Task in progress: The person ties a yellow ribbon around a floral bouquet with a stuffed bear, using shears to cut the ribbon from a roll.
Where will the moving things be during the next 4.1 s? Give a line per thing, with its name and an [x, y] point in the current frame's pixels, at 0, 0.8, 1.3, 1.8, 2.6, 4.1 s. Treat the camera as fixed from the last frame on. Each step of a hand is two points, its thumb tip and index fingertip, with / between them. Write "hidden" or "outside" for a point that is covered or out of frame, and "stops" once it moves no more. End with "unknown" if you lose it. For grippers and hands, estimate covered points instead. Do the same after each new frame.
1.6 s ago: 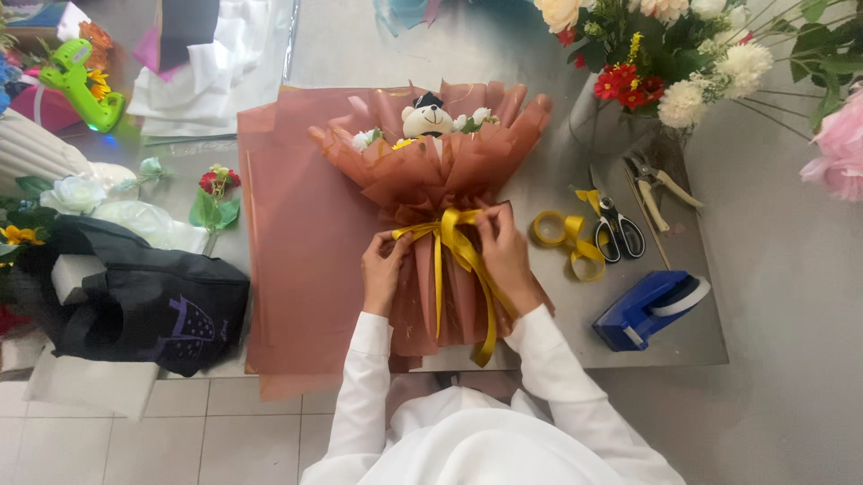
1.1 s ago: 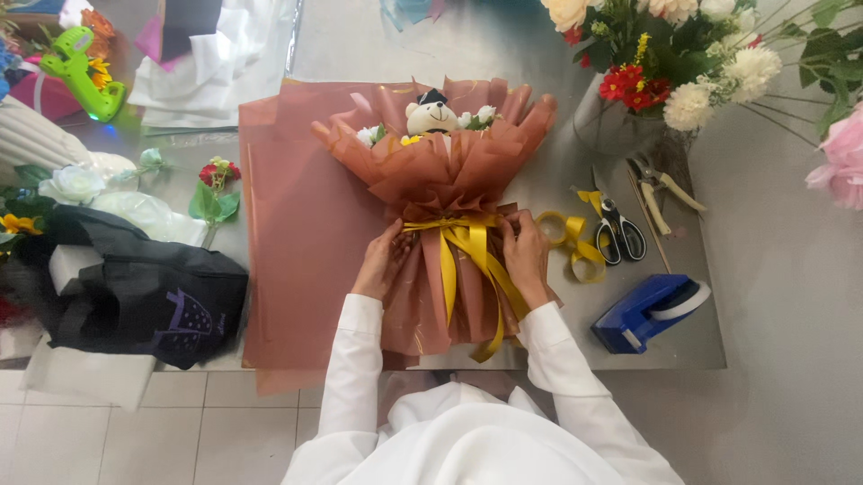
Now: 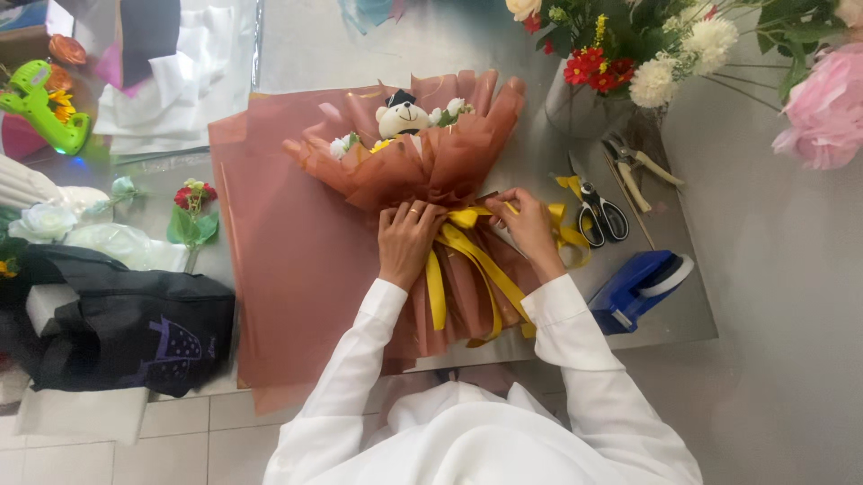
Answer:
yellow satin ribbon bow: [458, 226] [461, 228] [443, 236] [435, 223] [448, 225] [437, 226]
left hand: [446, 214]/[436, 210] [434, 224]/[443, 219] [431, 229]/[426, 225] [407, 209]/[393, 211] [441, 245]/[439, 243] [418, 242]/[412, 227]
right hand: [486, 203]/[492, 204] [473, 189]/[471, 188] [437, 273]/[437, 266] [470, 223]/[467, 220] [465, 222]/[464, 213] [436, 271]/[435, 271]

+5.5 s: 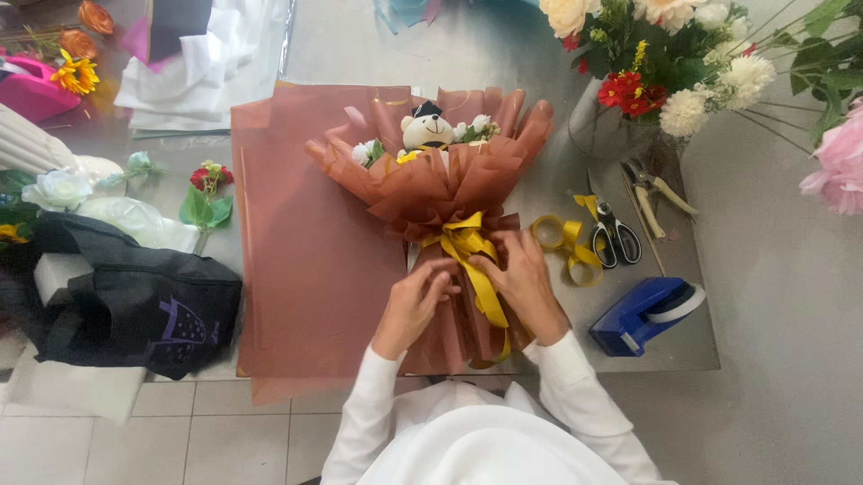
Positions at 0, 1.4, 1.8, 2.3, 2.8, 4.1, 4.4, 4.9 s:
yellow satin ribbon bow: [462, 240] [449, 242] [452, 244] [456, 244] [459, 238] [465, 243] [475, 240] [497, 258]
left hand: [448, 277]/[459, 261] [431, 249]/[423, 244] [435, 247]/[425, 237] [417, 248]/[413, 240] [408, 230]/[401, 226] [465, 277]/[473, 268] [492, 279]/[511, 270] [494, 246]/[496, 237]
right hand: [468, 254]/[493, 237] [473, 258]/[483, 257] [463, 224]/[455, 205] [482, 238]/[502, 247] [492, 225]/[505, 234] [505, 298]/[503, 286] [510, 283]/[521, 269] [508, 246]/[522, 232]

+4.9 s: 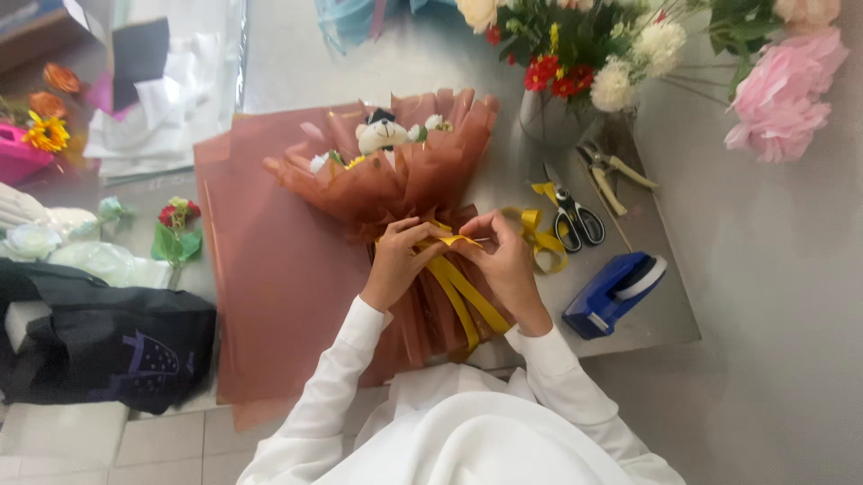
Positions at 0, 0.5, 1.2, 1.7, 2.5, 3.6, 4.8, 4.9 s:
yellow satin ribbon bow: [445, 256] [436, 242] [443, 239] [440, 239] [448, 247] [455, 242] [454, 225] [454, 225]
black and white scissors: [570, 214] [570, 214] [570, 214] [570, 214] [566, 206] [507, 244] [581, 285] [565, 300]
left hand: [443, 245]/[443, 236] [453, 233]/[440, 219] [446, 218]/[442, 212] [451, 216]/[449, 211] [480, 200]/[480, 199] [506, 203]/[507, 201] [451, 248]/[461, 267] [466, 272]/[469, 275]
right hand: [449, 242]/[464, 227] [451, 222]/[453, 214] [453, 207]/[458, 210] [465, 212]/[468, 190] [567, 223]/[597, 200] [483, 266]/[515, 243] [551, 295]/[588, 270] [537, 311]/[571, 285]

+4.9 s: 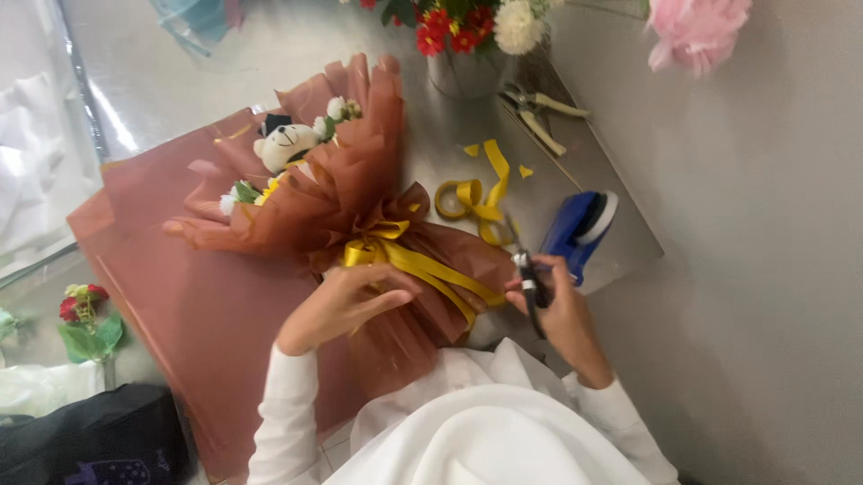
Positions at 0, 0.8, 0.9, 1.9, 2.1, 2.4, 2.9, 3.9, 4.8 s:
yellow satin ribbon bow: [383, 251] [392, 261] [393, 261] [420, 260] [413, 254] [403, 252] [403, 248] [399, 257] [392, 262]
black and white scissors: [526, 275] [548, 278] [547, 276] [574, 261] [614, 244] [612, 219] [607, 202] [614, 210] [599, 200]
left hand: [413, 296]/[419, 293] [464, 325]/[474, 323] [484, 331]/[489, 329] [534, 269]/[532, 255] [520, 256]/[523, 216] [511, 251]/[517, 223] [517, 233]/[518, 227] [507, 230]/[504, 222] [501, 220]/[494, 214]
right hand: [502, 294]/[528, 256] [520, 296]/[535, 268] [520, 295]/[532, 266] [552, 266]/[550, 248] [549, 277]/[594, 233] [535, 237]/[591, 201] [530, 227]/[586, 185] [521, 245]/[574, 193] [514, 226]/[560, 185]

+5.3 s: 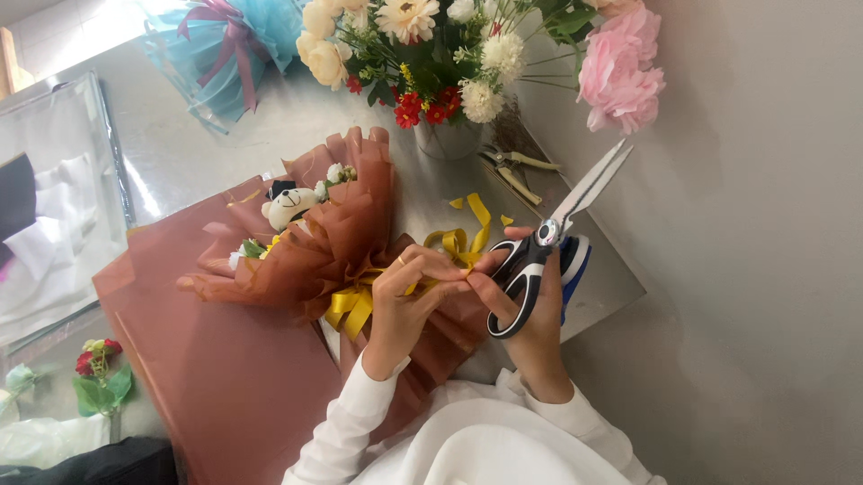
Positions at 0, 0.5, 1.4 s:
black and white scissors: [542, 242] [542, 233] [492, 296]
left hand: [471, 280]/[463, 275] [472, 265]/[468, 257] [486, 244]/[484, 244]
right hand: [474, 275]/[513, 231] [494, 265]/[514, 231] [471, 314]/[480, 297]

